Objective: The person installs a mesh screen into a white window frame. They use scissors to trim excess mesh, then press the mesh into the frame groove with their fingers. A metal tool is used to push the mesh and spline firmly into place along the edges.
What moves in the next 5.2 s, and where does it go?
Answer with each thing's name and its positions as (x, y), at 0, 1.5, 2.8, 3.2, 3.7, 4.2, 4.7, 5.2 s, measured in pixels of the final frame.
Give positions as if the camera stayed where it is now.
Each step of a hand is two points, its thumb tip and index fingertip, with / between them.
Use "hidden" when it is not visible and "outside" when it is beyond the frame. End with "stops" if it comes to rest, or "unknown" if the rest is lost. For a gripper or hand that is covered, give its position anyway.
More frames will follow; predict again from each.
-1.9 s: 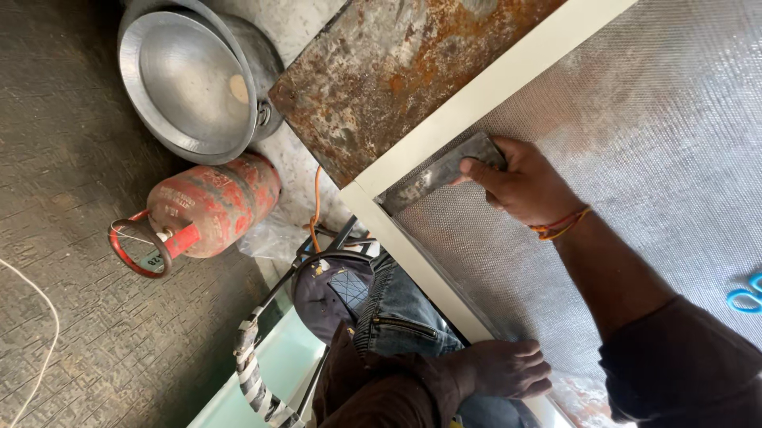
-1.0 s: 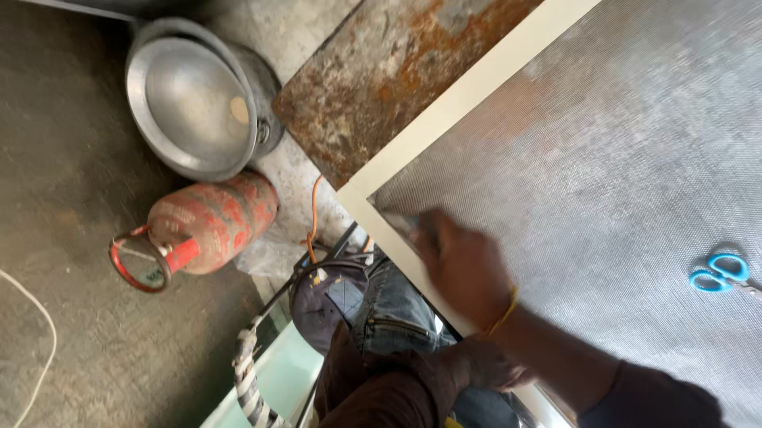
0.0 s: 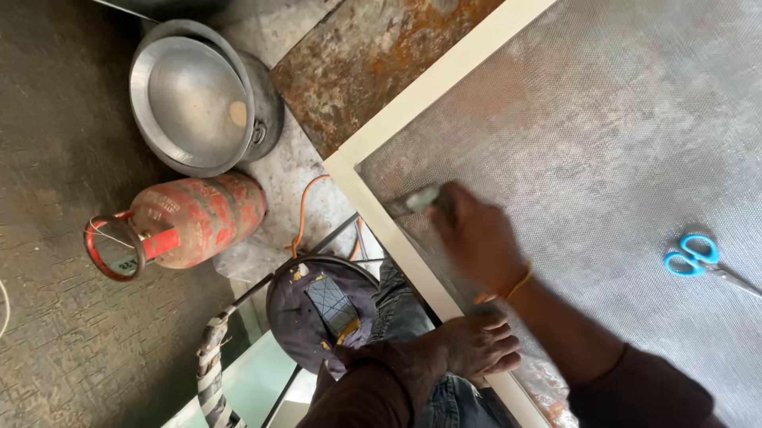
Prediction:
metal try square: (419, 201) (461, 276) (500, 257) (488, 255) (471, 252) (441, 269) (545, 407) outside
grey wire mesh sheet: (601, 184) (612, 203) (599, 207) (597, 209) (602, 211) (608, 213) (591, 244) (639, 257)
left hand: (486, 389)/(509, 348) (473, 381)/(486, 340) (470, 371)/(482, 328) (468, 366)/(485, 331) (473, 375)/(484, 329) (452, 361)/(473, 324) (434, 345)/(456, 302) (447, 329)/(466, 286)
right hand: (434, 204)/(442, 199) (474, 275)/(478, 268) (526, 259)/(524, 262) (478, 311)/(484, 295) (475, 257)/(483, 254) (448, 278)/(461, 267) (554, 398)/(545, 350) (538, 426)/(546, 418)

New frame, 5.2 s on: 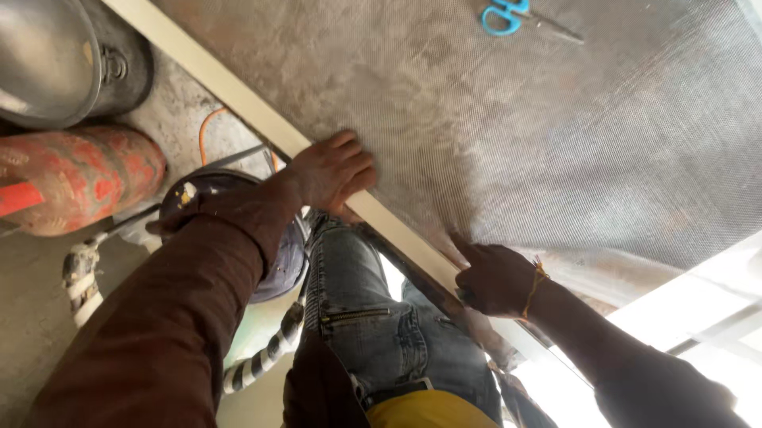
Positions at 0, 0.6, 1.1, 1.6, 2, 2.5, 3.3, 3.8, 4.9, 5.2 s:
metal try square: (472, 311) (459, 284) (422, 127) (370, 150) (392, 97) (375, 91) (346, 75) (315, 82) (395, 159) (373, 129)
grey wire mesh sheet: (512, 89) (507, 73) (500, 65) (498, 64) (495, 44) (490, 38) (499, 42) (504, 50) (495, 63) (493, 58)
left hand: (353, 226)/(363, 175) (436, 273)/(447, 223) (443, 287)/(461, 240) (445, 285)/(463, 237) (448, 288)/(460, 239) (450, 287)/(469, 236) (450, 281)/(458, 233) (452, 271)/(463, 222) (437, 266)/(444, 228) (438, 271)/(449, 228)
right hand: (462, 300)/(471, 292) (464, 280)/(460, 264) (456, 135)/(459, 139) (398, 162)/(410, 163) (429, 105)/(440, 106) (411, 95)/(417, 96) (372, 102)/(383, 98) (328, 106)/(342, 88) (439, 176)/(441, 171) (416, 151)/(424, 152)

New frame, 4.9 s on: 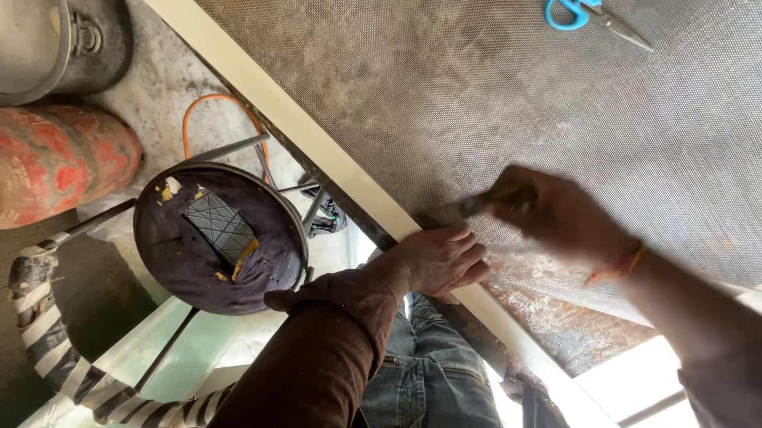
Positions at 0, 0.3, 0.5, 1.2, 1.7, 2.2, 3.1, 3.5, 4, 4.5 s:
metal try square: (474, 206) (461, 173) (463, 195) (487, 396) (523, 393) (618, 236) (549, 201) (627, 232) stops
grey wire mesh sheet: (560, 83) (556, 76) (554, 89) (574, 154) (619, 158) (603, 111) (580, 115) (590, 154) (590, 146) (558, 115)
left hand: (465, 296)/(476, 256) (464, 300)/(481, 256) (447, 298)/(477, 252) (432, 299)/(449, 247) (511, 327)/(504, 300) (550, 310)/(531, 288) (569, 302)/(545, 285) (551, 305)/(532, 285) (509, 340)/(534, 320) (457, 249)/(460, 242)
right hand: (492, 211)/(493, 202) (475, 182)/(480, 182) (486, 193)/(496, 198) (496, 372)/(508, 368) (513, 360)/(518, 358) (611, 210)/(604, 209) (544, 188)/(549, 185) (570, 208)/(602, 167) (471, 268)/(474, 253) (468, 258)/(470, 254)

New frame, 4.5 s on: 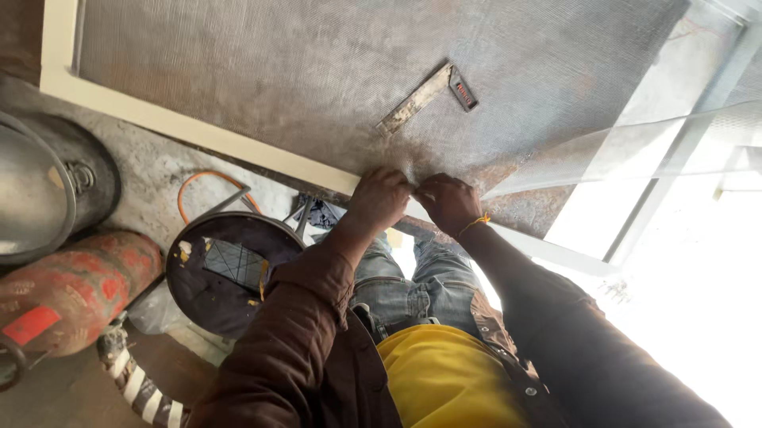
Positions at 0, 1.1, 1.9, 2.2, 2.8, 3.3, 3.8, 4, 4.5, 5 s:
grey wire mesh sheet: (393, 59) (382, 49) (380, 43) (372, 39) (366, 29) (367, 32) (366, 29) (371, 30) (343, 21) (344, 17)
left hand: (407, 195)/(407, 190) (403, 187)/(401, 186) (417, 187)/(402, 181) (415, 185)/(411, 183) (426, 191)/(413, 184) (426, 190)/(417, 183) (423, 190)/(415, 185) (422, 191)/(417, 187) (438, 197)/(431, 187) (440, 193)/(429, 184)
right hand: (417, 195)/(419, 192) (427, 195)/(429, 198) (441, 193)/(440, 200) (439, 195)/(439, 196) (437, 193)/(441, 191) (447, 194)/(458, 195) (458, 200)/(460, 207) (465, 198)/(470, 202) (446, 197)/(445, 196) (468, 203)/(468, 206)

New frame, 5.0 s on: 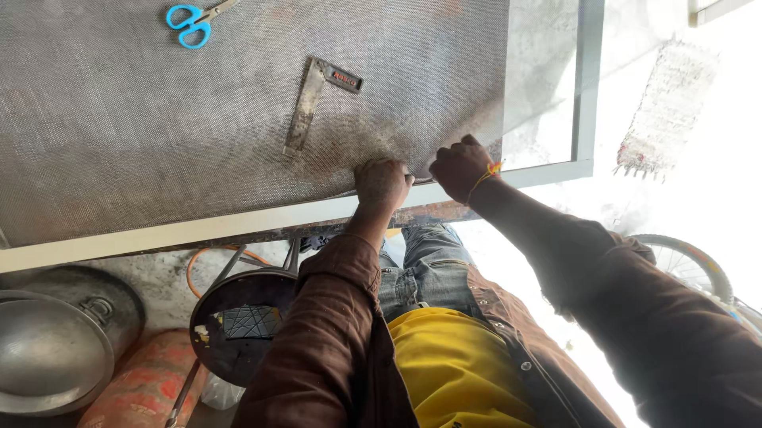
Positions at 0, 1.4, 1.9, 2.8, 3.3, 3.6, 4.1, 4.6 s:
grey wire mesh sheet: (256, 77) (259, 61) (241, 66) (237, 57) (239, 57) (240, 54) (248, 51) (252, 38)
left hand: (414, 179)/(401, 176) (422, 185)/(408, 177) (416, 176)/(403, 175) (431, 175)/(419, 171) (446, 176)/(435, 170) (445, 174)/(437, 171) (453, 175)/(443, 171) (456, 173)/(453, 169)
right hand: (440, 175)/(443, 178) (437, 178)/(436, 175) (439, 175)/(443, 176) (457, 173)/(457, 176) (450, 171)/(450, 168) (470, 174)/(468, 179) (465, 169)/(459, 166) (481, 172)/(481, 174)

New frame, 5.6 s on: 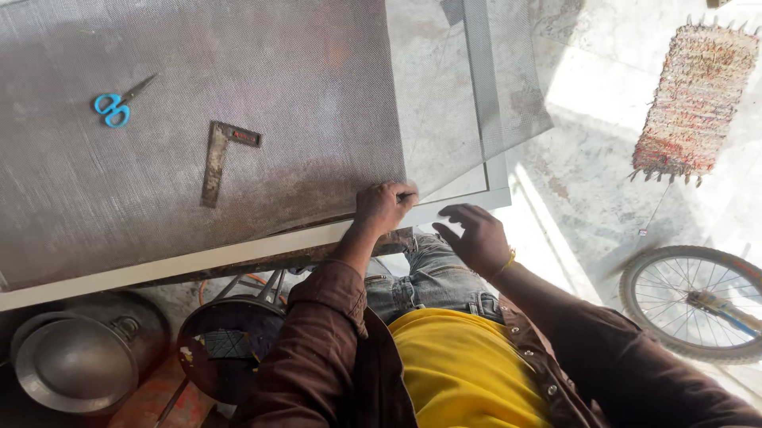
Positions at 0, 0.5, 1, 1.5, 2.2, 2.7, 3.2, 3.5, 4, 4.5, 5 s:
grey wire mesh sheet: (208, 119) (243, 129) (254, 129) (257, 130) (253, 131) (246, 133) (240, 134) (240, 137) (235, 138) (214, 127) (195, 116)
right hand: (434, 222)/(440, 209) (416, 198)/(425, 204) (418, 197)/(429, 207) (419, 196)/(430, 212) (419, 193)/(425, 209) (416, 194)/(424, 212) (420, 188)/(425, 203) (424, 189)/(430, 201) (429, 182)/(432, 199) (437, 178)/(439, 196) (437, 179)/(440, 201)

